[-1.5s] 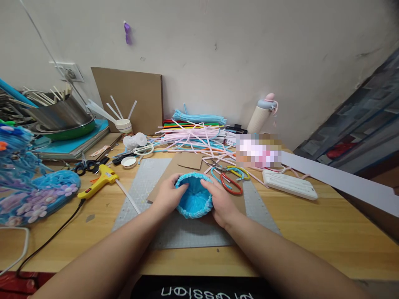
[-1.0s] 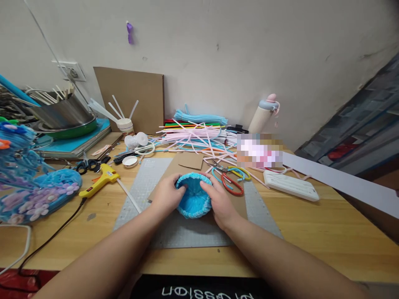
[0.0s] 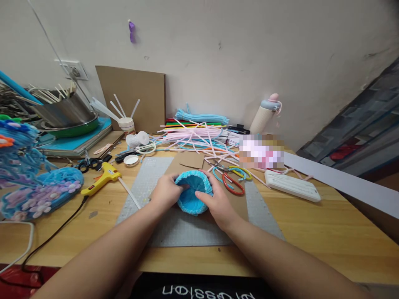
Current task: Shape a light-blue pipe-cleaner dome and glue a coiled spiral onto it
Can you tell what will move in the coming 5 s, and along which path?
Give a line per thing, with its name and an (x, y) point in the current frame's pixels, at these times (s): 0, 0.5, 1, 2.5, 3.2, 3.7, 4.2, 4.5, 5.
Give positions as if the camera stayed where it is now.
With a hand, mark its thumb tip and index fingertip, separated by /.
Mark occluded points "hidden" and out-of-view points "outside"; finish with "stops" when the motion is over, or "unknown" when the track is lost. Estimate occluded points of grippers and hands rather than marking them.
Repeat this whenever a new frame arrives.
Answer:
light-blue pipe-cleaner dome: (193, 193) (196, 188) (200, 194) (198, 197) (197, 196) (197, 196) (194, 189) (193, 180) (198, 181)
left hand: (188, 186)/(189, 181) (187, 177)/(188, 172) (188, 178)/(193, 169) (197, 187)/(193, 176) (195, 185)/(192, 176) (195, 184)/(193, 176) (186, 176)/(186, 173) (181, 170)/(185, 167) (181, 168)/(189, 166)
right hand: (196, 191)/(199, 172) (202, 180)/(205, 169) (213, 173)/(205, 168) (200, 185)/(198, 182) (200, 187)/(198, 179) (201, 186)/(197, 181) (202, 177)/(199, 171) (211, 168)/(199, 167) (213, 168)/(202, 167)

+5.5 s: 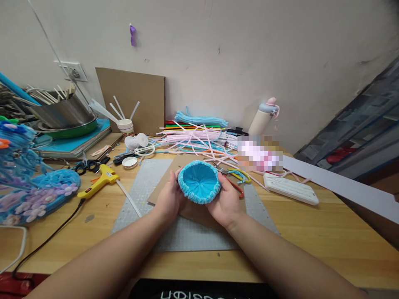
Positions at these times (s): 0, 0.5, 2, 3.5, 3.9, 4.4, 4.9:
light-blue pipe-cleaner dome: (199, 182) (187, 194) (187, 228) (193, 222) (196, 222) (194, 228) (193, 228)
red and yellow handled scissors: (230, 178) (228, 179) (244, 173) (218, 195) (220, 190) (230, 205) (228, 205)
left hand: (179, 169)/(191, 167) (183, 181)/(183, 175) (183, 203)/(191, 201) (195, 198)/(200, 190) (190, 206)/(199, 190) (187, 213)/(203, 194) (187, 212)/(203, 195)
right hand: (216, 170)/(206, 166) (229, 178)/(232, 177) (241, 175)/(237, 177) (202, 198)/(206, 197) (210, 190)/(214, 191) (233, 208)/(229, 203) (228, 206)/(228, 202)

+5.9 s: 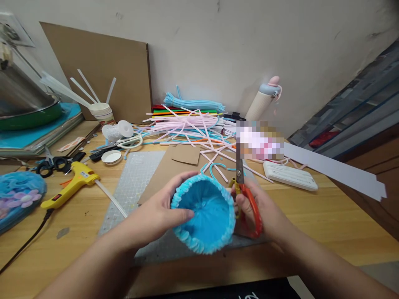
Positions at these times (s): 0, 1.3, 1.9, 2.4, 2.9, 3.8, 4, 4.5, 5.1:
light-blue pipe-cleaner dome: (203, 213) (204, 232) (198, 201) (196, 222) (196, 202) (194, 204) (191, 198) (190, 199) (189, 208)
red and yellow handled scissors: (242, 189) (226, 189) (226, 185) (217, 192) (225, 186) (230, 182) (230, 173) (225, 171) (240, 179)
left hand: (198, 213)/(198, 175) (200, 194)/(195, 195) (188, 177)/(185, 182) (200, 189)/(200, 191) (187, 177)/(188, 173) (184, 184)/(184, 174) (180, 177)/(180, 171) (182, 180)/(184, 179) (180, 190)/(180, 194)
right hand: (229, 194)/(232, 193) (211, 202)/(218, 196) (217, 190)/(216, 185) (207, 208)/(210, 195) (214, 190)/(216, 186) (218, 181)/(217, 182) (226, 179)/(224, 172) (221, 178)/(216, 171) (192, 194)/(190, 185)

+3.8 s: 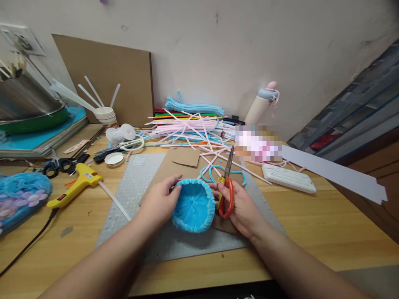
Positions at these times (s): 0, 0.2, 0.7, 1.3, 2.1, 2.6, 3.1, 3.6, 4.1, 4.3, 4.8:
light-blue pipe-cleaner dome: (193, 205) (190, 199) (190, 200) (188, 209) (191, 190) (194, 194) (194, 188) (197, 197) stops
red and yellow handled scissors: (227, 184) (227, 174) (223, 173) (235, 179) stops
left hand: (183, 185)/(184, 176) (179, 178)/(180, 173) (181, 182)/(184, 180) (179, 191)/(179, 196) (190, 187)/(183, 164) (198, 220)/(186, 169) (197, 205)/(185, 165) (199, 227)/(193, 171) (197, 227)/(190, 171) (202, 226)/(194, 170) (201, 230)/(194, 169)
right hand: (216, 182)/(216, 183) (224, 181)/(223, 174) (220, 180)/(215, 173) (191, 195)/(189, 186) (203, 180)/(200, 167) (199, 218)/(197, 168) (200, 211)/(199, 165) (208, 228)/(199, 166) (209, 227)/(197, 168) (207, 229)/(194, 170) (203, 229)/(193, 170)

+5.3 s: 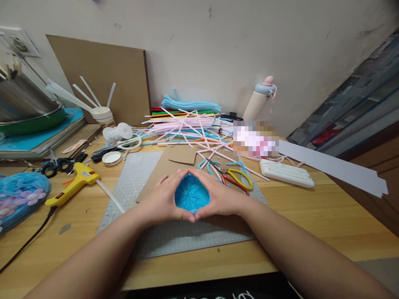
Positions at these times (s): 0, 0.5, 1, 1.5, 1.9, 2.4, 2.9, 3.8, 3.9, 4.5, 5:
left hand: (197, 222)/(192, 169) (196, 225)/(193, 170) (197, 223)/(192, 169) (198, 224)/(193, 171) (197, 224)/(193, 172) (194, 222)/(192, 172) (195, 225)/(192, 174) (195, 222)/(192, 174) (196, 221)/(192, 173) (195, 221)/(193, 175) (185, 175)/(177, 163)
right hand: (194, 223)/(186, 169) (199, 225)/(189, 167) (196, 224)/(186, 172) (196, 223)/(185, 173) (194, 222)/(185, 175) (193, 223)/(184, 175) (195, 225)/(185, 177) (194, 223)/(184, 177) (194, 223)/(183, 178) (193, 223)/(183, 180) (212, 154)/(198, 153)

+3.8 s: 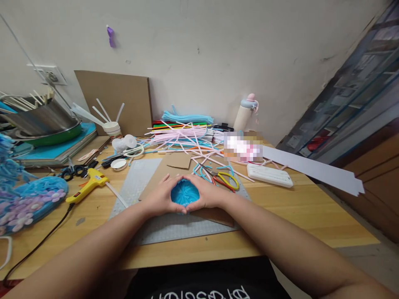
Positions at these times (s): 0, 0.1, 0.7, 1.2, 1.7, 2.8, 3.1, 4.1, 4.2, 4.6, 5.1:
light-blue pipe-cleaner dome: (185, 194) (185, 193) (185, 194) (183, 194) (187, 179) (179, 182) (177, 187) (177, 183) (180, 186) (182, 184) (187, 190)
left hand: (187, 215)/(186, 176) (188, 214)/(186, 176) (187, 215)/(187, 177) (178, 175)/(174, 167) (177, 168)/(176, 161) (170, 166)/(183, 169) (173, 168)/(182, 171) (169, 166)/(179, 168) (170, 167)/(179, 168) (175, 171)/(184, 169) (178, 171)/(187, 173)
right hand: (186, 215)/(179, 179) (186, 215)/(178, 179) (185, 215)/(178, 181) (199, 158)/(191, 159) (199, 161)/(179, 169) (191, 168)/(184, 168) (187, 171)/(176, 174) (194, 166)/(181, 171) (193, 167)/(181, 170) (198, 164)/(186, 169) (198, 165)/(186, 172)

